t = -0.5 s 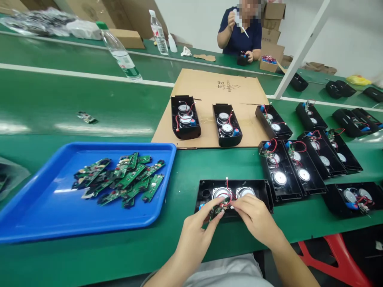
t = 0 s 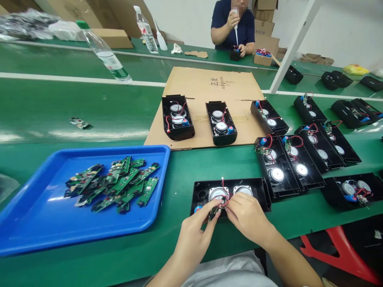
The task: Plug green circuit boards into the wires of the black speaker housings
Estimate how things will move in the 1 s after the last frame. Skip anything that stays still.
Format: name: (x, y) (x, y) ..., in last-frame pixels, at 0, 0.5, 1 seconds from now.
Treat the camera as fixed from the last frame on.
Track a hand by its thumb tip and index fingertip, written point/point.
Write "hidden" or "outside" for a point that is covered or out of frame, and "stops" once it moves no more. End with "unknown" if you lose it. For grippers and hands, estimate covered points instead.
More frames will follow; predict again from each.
green circuit board: (215, 210) (213, 211) (209, 204)
left hand: (217, 212)/(223, 203) (215, 212)/(222, 206) (211, 209)/(211, 197)
right hand: (226, 206)/(225, 212) (223, 202)/(220, 204) (231, 186)/(226, 184)

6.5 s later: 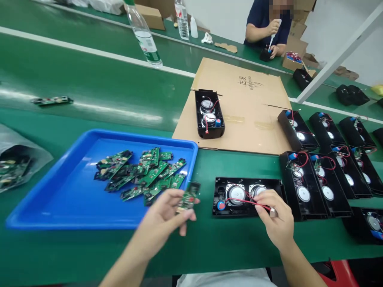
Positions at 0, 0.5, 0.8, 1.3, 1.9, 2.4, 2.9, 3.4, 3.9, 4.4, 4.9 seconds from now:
green circuit board: hidden (205, 210) (213, 220) (218, 236) (213, 228) (236, 221) (241, 204) (241, 208) (243, 216) (240, 211) (242, 212)
right hand: (256, 205)/(254, 208) (233, 216)/(228, 221) (224, 220)/(217, 224) (223, 227)/(228, 244) (238, 216)/(231, 223) (270, 210)/(255, 214) (254, 202)/(247, 204) (248, 204)/(246, 209) (246, 210)/(250, 213) (253, 192)/(245, 188) (251, 190)/(243, 186)

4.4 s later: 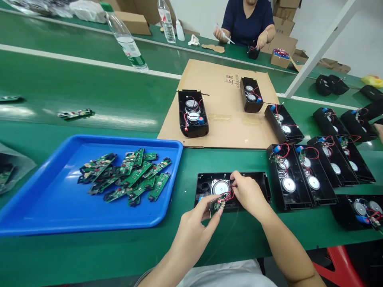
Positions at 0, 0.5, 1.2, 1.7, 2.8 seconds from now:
green circuit board: (218, 204) (220, 205) (226, 198) stops
left hand: (219, 209)/(222, 200) (223, 209)/(225, 200) (230, 203)/(230, 194) (231, 201)/(232, 194) (228, 197)/(236, 193)
right hand: (237, 186)/(230, 183) (236, 185)/(228, 181) (240, 200)/(234, 205) (239, 199)/(233, 202) (235, 197)/(234, 200)

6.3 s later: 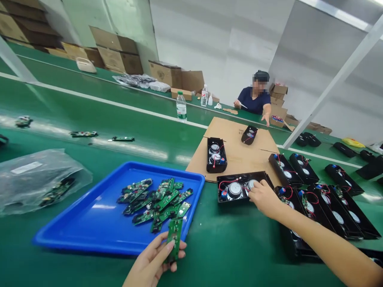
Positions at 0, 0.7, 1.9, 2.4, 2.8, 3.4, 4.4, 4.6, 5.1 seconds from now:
black speaker housing: (244, 189) (238, 215) stops
green circuit board: hidden (189, 225) (191, 219) (195, 220) (197, 219) (200, 222) (225, 222) (227, 218) (231, 216)
right hand: (250, 198)/(251, 201) (232, 207)/(227, 203) (211, 208)/(206, 213) (206, 214)/(199, 220) (207, 215)/(200, 222) (208, 217)/(204, 226) (243, 219)/(237, 226) (240, 216)/(235, 223) (236, 220)/(235, 229)

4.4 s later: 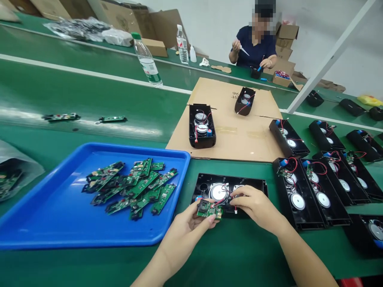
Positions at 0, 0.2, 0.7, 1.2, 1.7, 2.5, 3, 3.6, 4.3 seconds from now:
green circuit board: (210, 210) (214, 203) (219, 200) (223, 204) (220, 207) (221, 198) stops
left hand: (218, 214)/(217, 204) (219, 206)/(220, 198) (223, 205)/(225, 199) (225, 207)/(232, 197) (222, 211)/(229, 199) (222, 202)/(226, 191) (224, 201)/(229, 197) stops
right hand: (236, 202)/(228, 209) (231, 200)/(226, 207) (227, 202)/(228, 211) (227, 202)/(223, 200) (225, 205)/(222, 205) (237, 194)/(240, 200) (234, 200)/(229, 203) (230, 201)/(229, 199) (229, 199)/(231, 200)

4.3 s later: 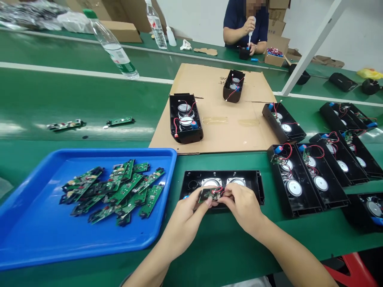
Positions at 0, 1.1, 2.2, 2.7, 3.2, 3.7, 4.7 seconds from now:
left hand: (214, 196)/(221, 191) (218, 192)/(211, 191) (216, 190)/(209, 179) (216, 190)/(210, 181) (216, 193)/(210, 185) stops
right hand: (219, 195)/(222, 196) (223, 198)/(213, 197) (224, 197)/(214, 193) (224, 198)/(215, 195) (223, 200)/(214, 198) (225, 199)/(215, 199) (230, 194)/(227, 182)

